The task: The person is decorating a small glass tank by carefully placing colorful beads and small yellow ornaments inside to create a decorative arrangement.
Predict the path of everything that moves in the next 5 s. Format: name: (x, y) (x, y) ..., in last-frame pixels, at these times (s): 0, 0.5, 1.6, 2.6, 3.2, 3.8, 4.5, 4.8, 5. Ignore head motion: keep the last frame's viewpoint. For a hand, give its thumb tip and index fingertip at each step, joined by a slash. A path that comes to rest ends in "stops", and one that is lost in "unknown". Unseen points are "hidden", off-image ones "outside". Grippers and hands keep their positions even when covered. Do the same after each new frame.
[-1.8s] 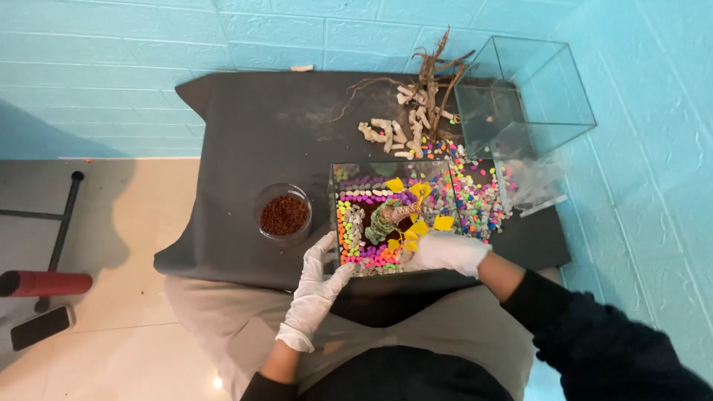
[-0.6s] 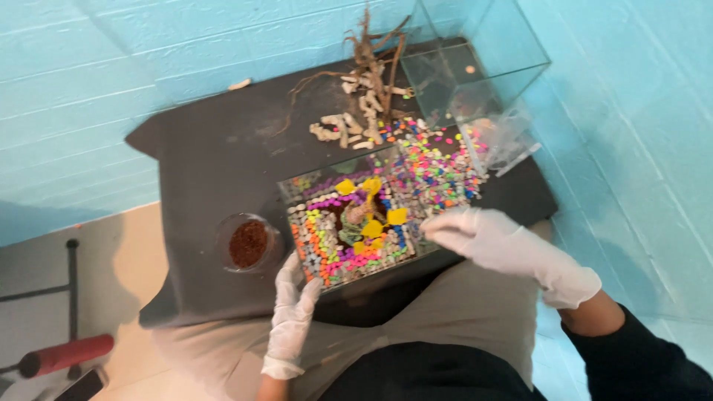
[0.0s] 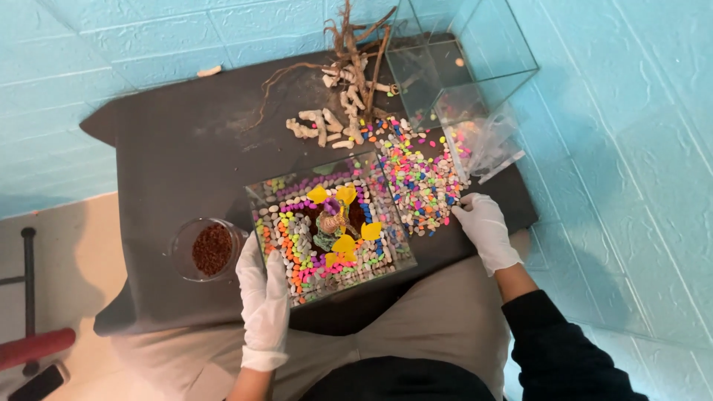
small pebble: (459, 205) (460, 206) hidden hidden (343, 251) hidden hidden hidden hidden
right hand: (455, 207)/(462, 203) (461, 208)/(460, 207) (403, 250)/(397, 248) (348, 250)/(345, 254) (348, 260)/(351, 259) (394, 257)/(383, 252) (461, 203)/(461, 195) (464, 199)/(464, 196) (471, 199)/(469, 199)

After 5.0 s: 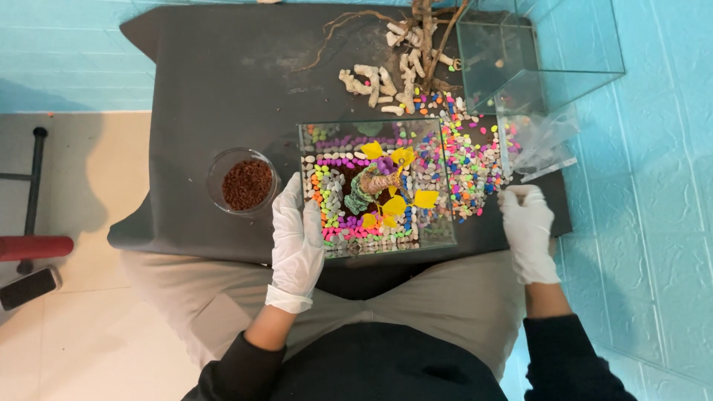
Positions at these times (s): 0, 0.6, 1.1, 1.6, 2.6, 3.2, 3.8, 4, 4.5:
small blue pebble: (504, 192) (340, 223) hidden hidden hidden hidden hidden hidden hidden
small pebble: hidden hidden hidden hidden hidden hidden (480, 202) (495, 188) hidden
right hand: (509, 194)/(506, 193) (351, 236)/(346, 229) (342, 216)/(338, 210) (344, 222)/(341, 211) (351, 244)/(358, 243) (490, 195)/(490, 189) (479, 204)/(477, 203) (492, 192)/(492, 192) (401, 222)/(404, 222)

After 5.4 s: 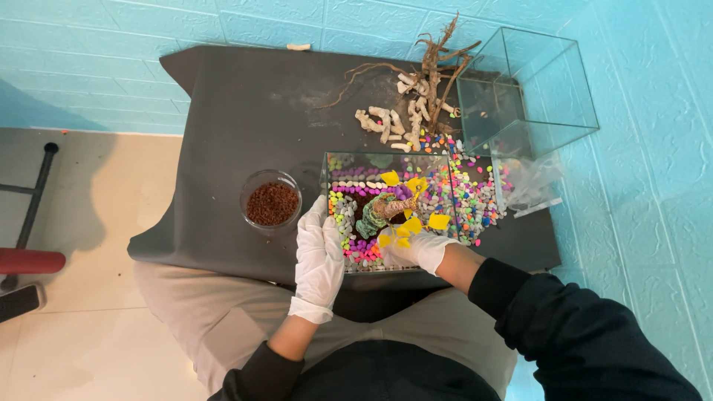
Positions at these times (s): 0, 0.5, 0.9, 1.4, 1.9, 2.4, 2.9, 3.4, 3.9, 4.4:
small pebble: hidden hidden hidden hidden (476, 235) (480, 237) (400, 275) hidden hidden hidden
left hand: (328, 220)/(322, 197) (327, 222)/(321, 199) (324, 221)/(319, 198) (325, 219)/(319, 196) (325, 219)/(318, 197) (340, 232)/(335, 207) (400, 284)/(401, 275) (348, 203)/(353, 205) (329, 200)/(332, 201) (324, 204)/(325, 201)
right hand: (394, 233)/(401, 239) (403, 247)/(396, 244) (467, 234)/(449, 241) (480, 237)/(481, 230) (475, 236)/(476, 236) (481, 240)/(481, 242) (403, 282)/(395, 279) (435, 258)/(426, 249) (441, 255)/(425, 247) (442, 255)/(427, 247)

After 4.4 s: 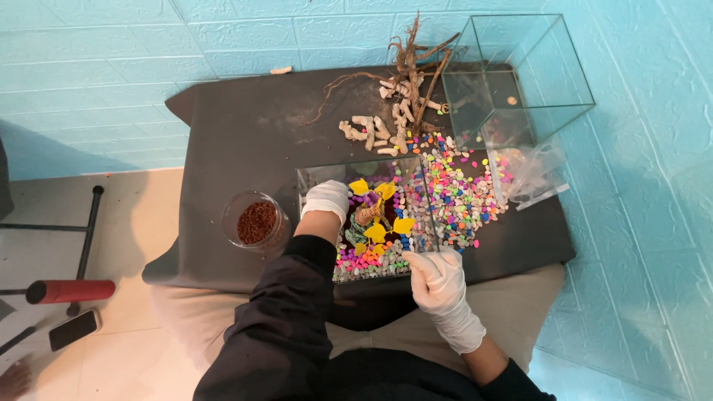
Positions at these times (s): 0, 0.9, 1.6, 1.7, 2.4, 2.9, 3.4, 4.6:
left hand: (321, 217)/(322, 214) (337, 213)/(338, 205) (346, 249)/(350, 235) (367, 272)/(375, 261) (328, 215)/(334, 219) (332, 206)/(341, 200) (335, 204)/(341, 197) (344, 221)/(341, 214)
right hand: (418, 260)/(402, 253) (490, 233)/(489, 225) (468, 252)/(461, 246) (438, 272)/(433, 264) (415, 266)/(404, 260) (410, 271)/(398, 262) (411, 268)/(401, 263) (494, 234)/(496, 228)

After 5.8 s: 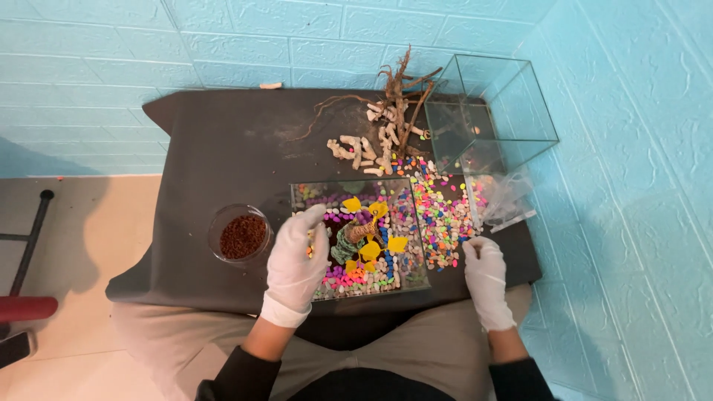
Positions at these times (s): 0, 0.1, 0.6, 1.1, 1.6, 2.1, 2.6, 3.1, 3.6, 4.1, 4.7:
small pebble: (467, 242) (461, 242) (384, 286) hidden hidden hidden hidden hidden hidden hidden hidden
small pebble: hidden hidden hidden hidden hidden hidden hidden (469, 235) (473, 234) (373, 298) hidden
left hand: (319, 230)/(324, 212) (314, 240)/(322, 225) (382, 293)/(384, 286) (308, 225)/(322, 226) (319, 223)/(326, 220) (321, 233)/(327, 226) (320, 225)/(328, 219) (329, 227)/(335, 208) (314, 230)/(327, 210) (370, 304)/(375, 292) (308, 240)/(323, 235)
right hand: (466, 243)/(466, 245) (463, 246)/(463, 246) (389, 293)/(389, 283) (397, 283)/(387, 276) (400, 280)/(387, 277) (401, 282)/(388, 277) (452, 264)/(450, 253) (469, 239)/(473, 239) (474, 238)/(477, 239) (375, 304)/(378, 298) (396, 280)/(383, 280)

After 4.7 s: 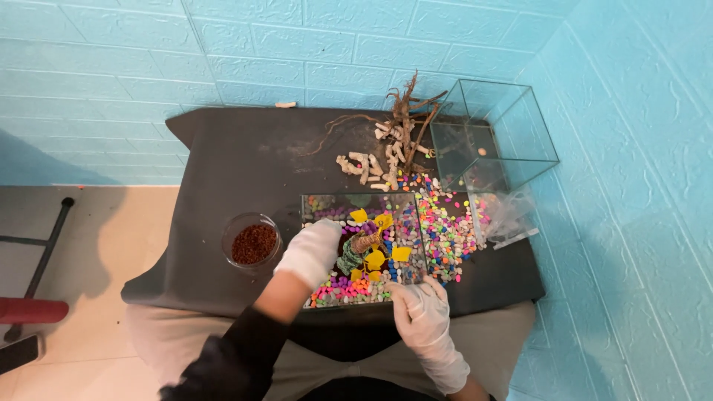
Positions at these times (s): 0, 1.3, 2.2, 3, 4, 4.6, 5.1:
left hand: (317, 250)/(331, 246) (331, 240)/(334, 241) (345, 250)/(345, 237) (347, 254)/(348, 236) (381, 314)/(384, 320) (326, 241)/(334, 240) (324, 239)/(331, 235)
right hand: (401, 289)/(389, 290) (403, 291)/(389, 288) (459, 268)/(455, 276) (479, 248)/(485, 251) (386, 315)/(385, 315) (389, 296)/(385, 289) (390, 295)/(383, 288)

